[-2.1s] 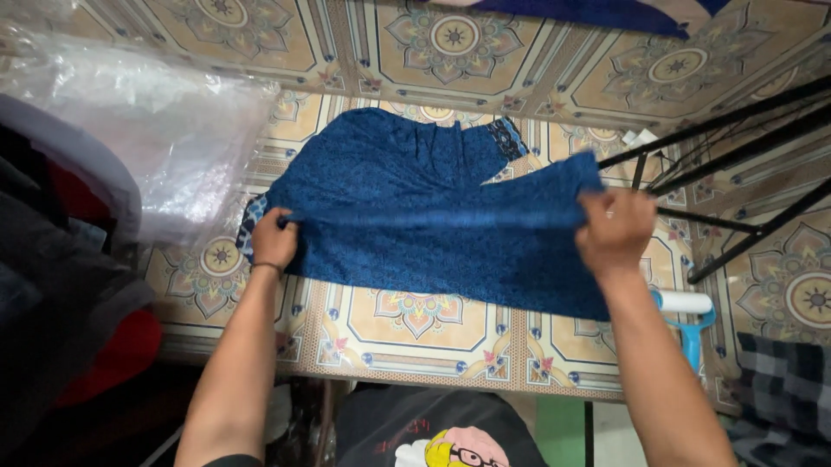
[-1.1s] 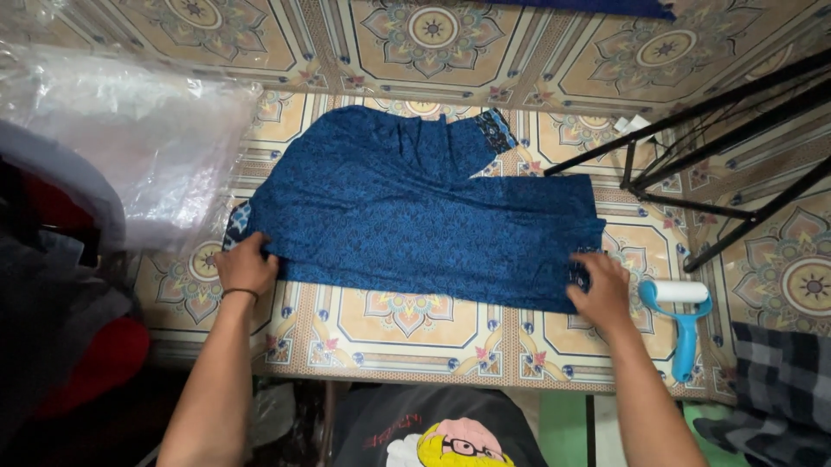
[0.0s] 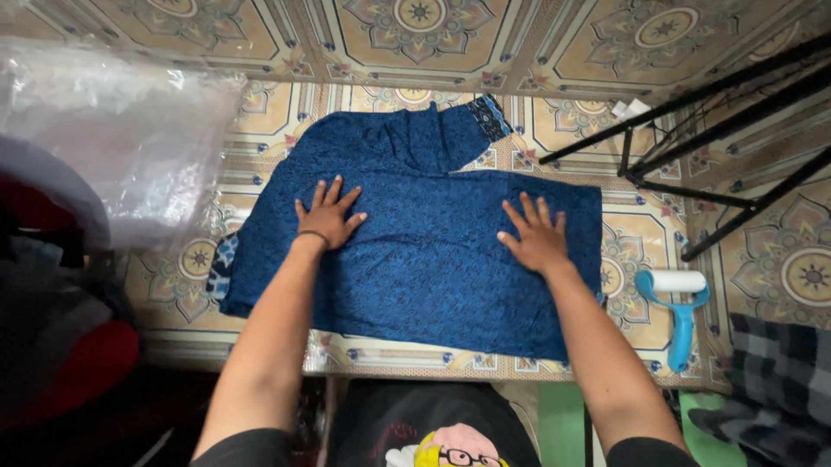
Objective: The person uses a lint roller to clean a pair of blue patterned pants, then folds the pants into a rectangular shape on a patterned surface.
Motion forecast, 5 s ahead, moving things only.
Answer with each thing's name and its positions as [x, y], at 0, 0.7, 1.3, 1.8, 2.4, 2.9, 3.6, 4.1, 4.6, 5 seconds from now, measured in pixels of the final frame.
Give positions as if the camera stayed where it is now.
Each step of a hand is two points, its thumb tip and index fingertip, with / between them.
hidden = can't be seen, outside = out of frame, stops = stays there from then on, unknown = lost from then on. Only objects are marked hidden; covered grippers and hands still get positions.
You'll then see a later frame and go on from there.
blue patterned garment: [415, 250] [415, 250] [414, 227] [414, 228] [419, 237] [417, 232] [421, 230] [415, 236] stops
left hand: [362, 217]/[361, 193] [381, 197]/[376, 170] [293, 276]/[262, 279] [288, 278]/[273, 275] [315, 268]/[304, 259] [300, 281]/[288, 272] [269, 285]/[260, 278] [329, 265]/[324, 256] [380, 290]/[360, 256] [386, 292]/[382, 259]
right hand: [499, 237]/[504, 206] [399, 319]/[402, 276] [571, 301]/[604, 299] [589, 298]/[598, 289] [371, 325]/[374, 291] [533, 320]/[533, 304] [591, 329]/[596, 314] [498, 290]/[500, 273] [395, 241]/[397, 235] [384, 275]/[379, 254]

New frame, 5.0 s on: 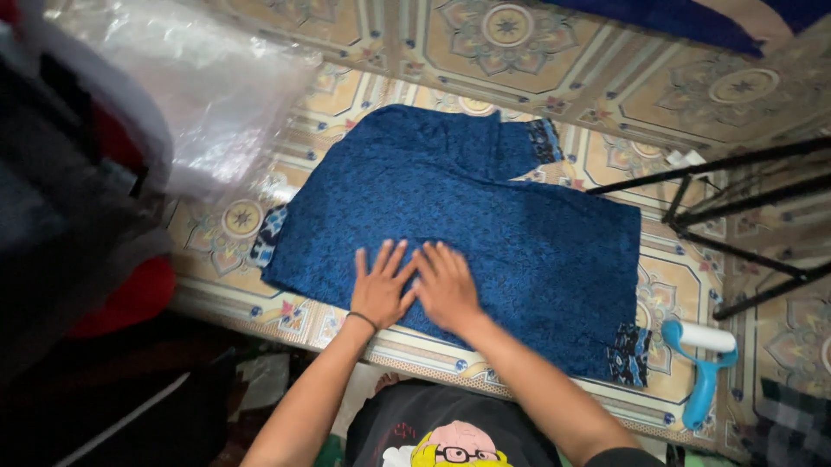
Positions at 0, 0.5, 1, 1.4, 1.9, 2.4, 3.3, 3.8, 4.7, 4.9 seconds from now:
blue and white lint roller: [702, 363] [702, 363] [702, 363] [702, 363] [702, 363] [702, 363] [658, 342] [629, 365] [459, 286] [484, 276]
left hand: [418, 290]/[420, 257] [376, 269]/[365, 242] [349, 257]/[329, 238] [330, 260]/[309, 261] [305, 262]/[285, 276] [433, 300]/[429, 284] [564, 367]/[576, 329] [548, 359]/[561, 327] [420, 289]/[419, 259] [421, 289]/[417, 259]
right hand: [420, 273]/[419, 252] [542, 308]/[558, 278] [583, 342]/[605, 320] [624, 343]/[636, 339] [640, 347]/[649, 340] [552, 342]/[573, 315] [663, 378]/[677, 360] [656, 399]/[652, 372] [484, 306]/[475, 285] [504, 296]/[496, 276]

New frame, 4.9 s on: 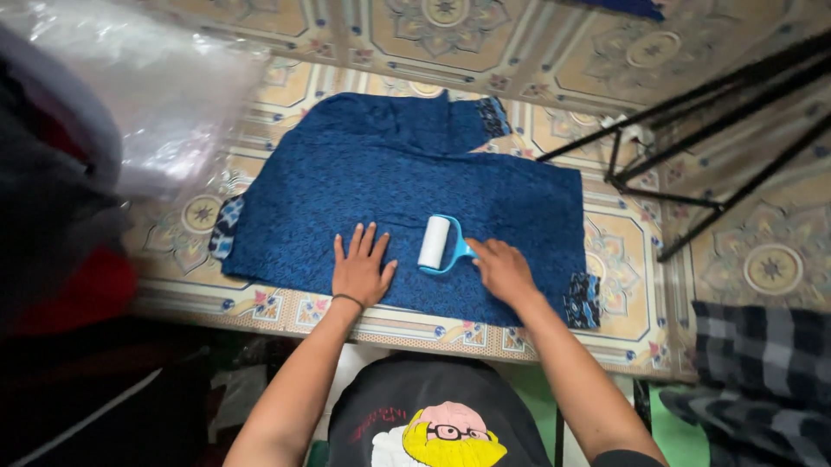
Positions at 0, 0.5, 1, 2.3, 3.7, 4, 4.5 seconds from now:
blue and white lint roller: [453, 246] [383, 235] [419, 261] [244, 228] [438, 243] [486, 251] [576, 274]
left hand: [395, 263]/[388, 236] [348, 262]/[350, 250] [283, 279]/[271, 268] [271, 319]/[265, 301] [366, 273]/[363, 253] [437, 268]/[444, 245] [515, 292]/[519, 264]
right hand: [474, 261]/[464, 244] [412, 245]/[396, 228] [446, 269]/[431, 254] [272, 241]/[266, 219] [459, 255]/[448, 237] [510, 264]/[497, 245] [601, 292]/[592, 271]

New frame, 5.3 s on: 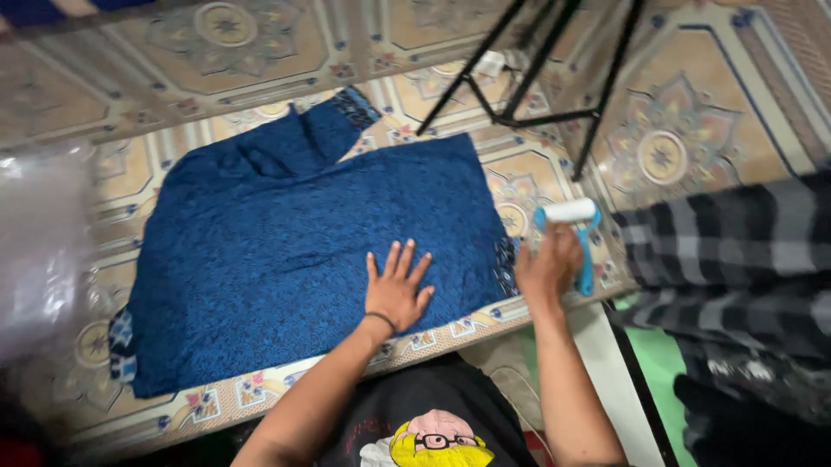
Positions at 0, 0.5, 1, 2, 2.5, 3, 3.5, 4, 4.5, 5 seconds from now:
blue patterned garment: [314, 249] [314, 249] [335, 247] [328, 296] [326, 299] [334, 294] [334, 294] [325, 291] [309, 287] [326, 308]
left hand: [433, 290]/[430, 258] [238, 230]/[224, 220] [181, 226]/[170, 222] [165, 360]/[160, 340] [173, 340]/[166, 335] [241, 286]/[225, 273] [270, 292]/[253, 270] [217, 305]/[185, 296] [229, 304]/[199, 284] [215, 343]/[204, 326]
right hand: [521, 250]/[549, 223] [451, 169]/[446, 146] [468, 173]/[465, 164] [508, 286]/[502, 280] [492, 276]/[485, 256] [391, 280]/[393, 263] [371, 230]/[378, 211] [328, 138]/[339, 102] [352, 130]/[357, 116] [475, 261]/[455, 257]

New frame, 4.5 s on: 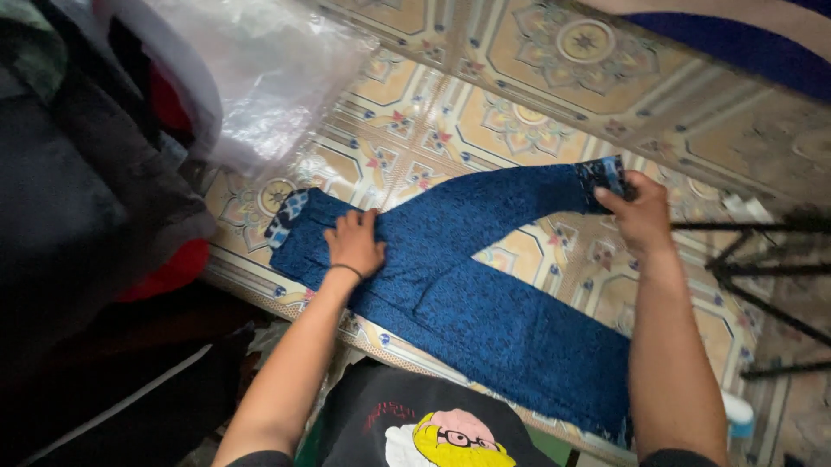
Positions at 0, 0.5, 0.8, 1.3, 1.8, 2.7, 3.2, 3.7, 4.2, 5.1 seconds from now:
blue patterned garment: [454, 285] [453, 311] [448, 312] [452, 312] [452, 315] [460, 308] [442, 293] [463, 290] stops
left hand: [383, 247]/[374, 215] [351, 267]/[355, 250] [357, 275]/[360, 250] [375, 273]/[369, 265] [413, 290]/[418, 274] [329, 217]/[313, 188] [331, 220]/[331, 195] [344, 228]/[342, 211] [387, 260]/[378, 224] [437, 325]/[423, 283]
right hand: [596, 194]/[609, 184] [609, 379]/[592, 360] [594, 387]/[582, 379] [592, 382]/[623, 361] [569, 362]/[605, 343] [423, 293]/[427, 268] [367, 260]/[365, 236] [379, 279]/[383, 244] [414, 302]/[435, 268] [534, 387]/[565, 362]

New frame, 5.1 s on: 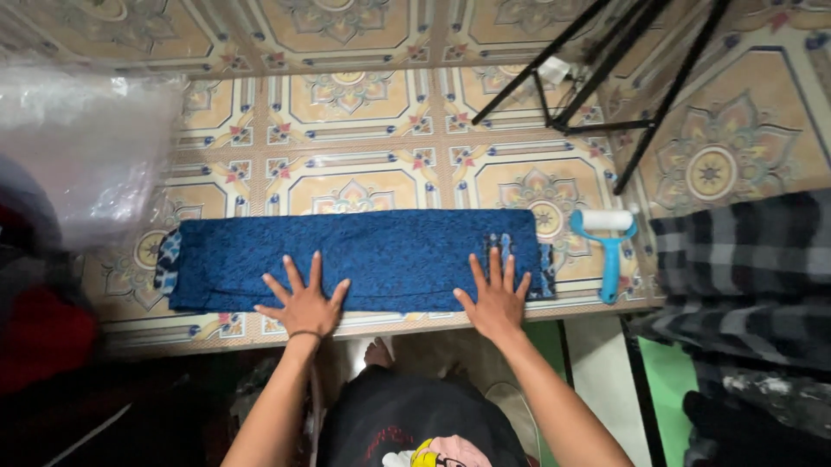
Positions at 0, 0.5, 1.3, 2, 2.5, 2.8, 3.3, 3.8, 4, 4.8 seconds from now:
blue and white lint roller: [608, 244] [608, 244] [528, 239] [524, 215] [539, 268] [537, 245] [463, 218] [485, 221] [481, 219] [337, 213]
left hand: [345, 281]/[318, 254] [387, 262]/[371, 231] [479, 254]/[473, 223] [490, 252]/[481, 220] [488, 255]/[479, 223] [449, 253]/[440, 227] [426, 249]/[421, 223] [372, 241]/[351, 214] [367, 252]/[342, 229] [321, 258]/[309, 238]
right hand: [457, 291]/[473, 257] [497, 263]/[514, 235] [533, 262]/[545, 241] [525, 242]/[537, 221] [549, 301]/[554, 276] [558, 266]/[554, 242] [492, 231]/[477, 210] [513, 238]/[502, 216] [510, 235]/[497, 214] [363, 219]/[346, 203]

